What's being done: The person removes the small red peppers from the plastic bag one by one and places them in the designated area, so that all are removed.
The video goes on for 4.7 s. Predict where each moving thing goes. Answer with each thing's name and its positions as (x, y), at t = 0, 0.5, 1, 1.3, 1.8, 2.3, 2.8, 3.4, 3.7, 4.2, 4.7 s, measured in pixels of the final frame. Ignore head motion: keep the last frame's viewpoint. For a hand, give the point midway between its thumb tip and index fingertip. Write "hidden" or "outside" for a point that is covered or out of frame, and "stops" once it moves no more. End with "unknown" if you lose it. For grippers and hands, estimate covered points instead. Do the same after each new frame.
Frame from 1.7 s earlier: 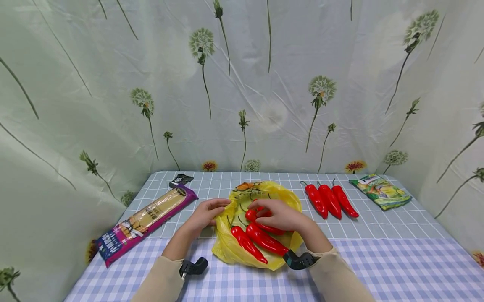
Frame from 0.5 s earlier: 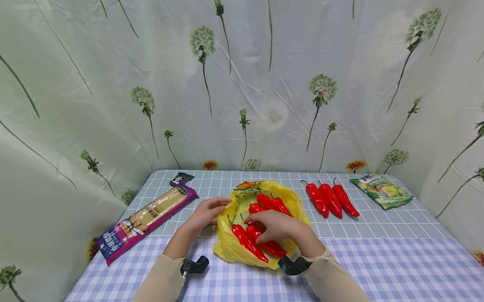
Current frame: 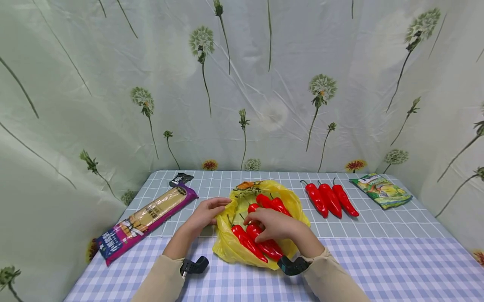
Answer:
red pepper: (263, 241) (262, 230) (267, 212) (277, 202) (291, 195) (308, 192) (313, 191) (323, 188) (330, 189) (343, 190) (355, 186)
right hand: (247, 236) (248, 224) (255, 206) (265, 195) (282, 186) (298, 180) (306, 179) (318, 177) (327, 177) (343, 176) (359, 181)

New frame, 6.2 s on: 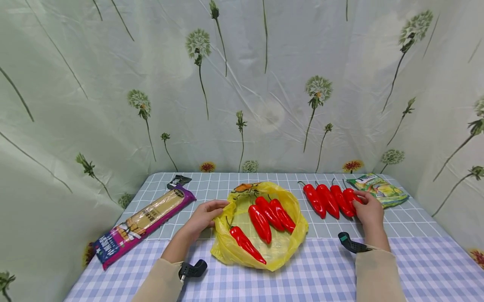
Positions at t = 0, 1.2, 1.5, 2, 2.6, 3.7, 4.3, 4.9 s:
right hand: (356, 197) (358, 181) (347, 175) (328, 174) (304, 180) (266, 201) (247, 217) (238, 231)

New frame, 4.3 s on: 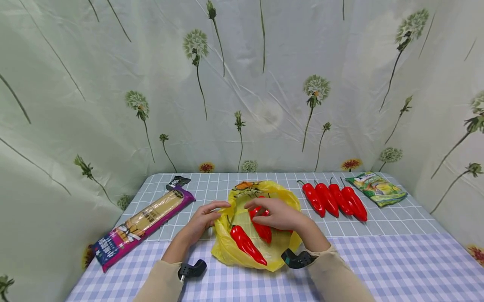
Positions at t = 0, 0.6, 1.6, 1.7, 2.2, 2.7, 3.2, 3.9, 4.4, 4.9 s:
red pepper: (246, 244) (246, 244) (246, 244) (246, 244) (249, 229) (267, 212) (285, 202) (304, 200) (314, 200) (319, 204)
right hand: (246, 217) (237, 231) (233, 238) (233, 237) (240, 221) (260, 203) (278, 193) (296, 189) (306, 192) (311, 194)

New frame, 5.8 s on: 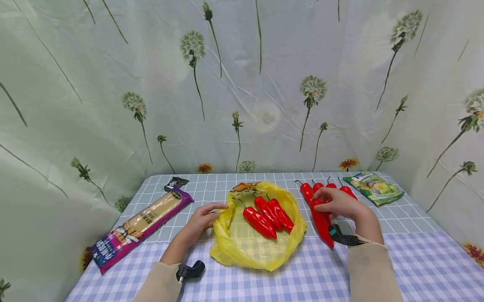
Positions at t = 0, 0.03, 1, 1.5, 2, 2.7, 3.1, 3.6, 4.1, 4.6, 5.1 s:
red pepper: (321, 223) (322, 223) (323, 235) (324, 235) (324, 234) (329, 234) stops
right hand: (313, 207) (313, 207) (314, 217) (315, 218) (316, 218) (311, 191) (297, 187) (285, 194) (268, 203) (258, 213) (255, 217)

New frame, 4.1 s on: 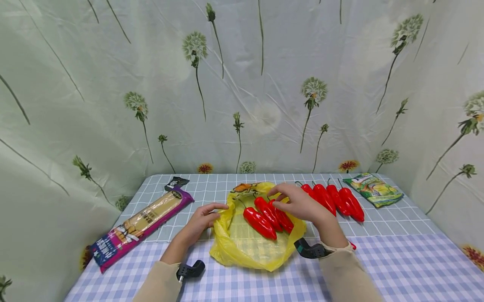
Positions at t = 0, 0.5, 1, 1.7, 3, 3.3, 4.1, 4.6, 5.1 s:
red pepper: (259, 223) (259, 223) (259, 223) (256, 227) (259, 229) (259, 225) (299, 212) (330, 210) (346, 219)
right hand: (268, 203) (258, 213) (255, 217) (249, 226) (250, 225) (250, 218) (290, 203) (322, 198) (336, 211)

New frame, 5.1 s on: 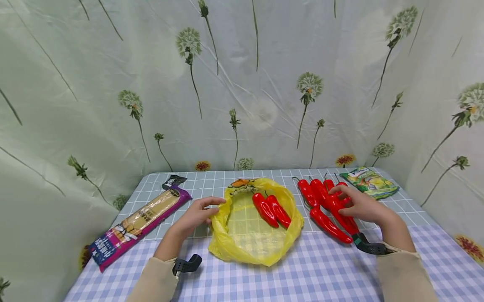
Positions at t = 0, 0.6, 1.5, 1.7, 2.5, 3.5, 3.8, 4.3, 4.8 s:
red pepper: (342, 214) (340, 224) (338, 227) (337, 228) (341, 228) stops
right hand: (333, 206) (333, 217) (330, 218) (329, 215) (315, 195) (270, 195) (262, 198) (257, 202) (254, 214)

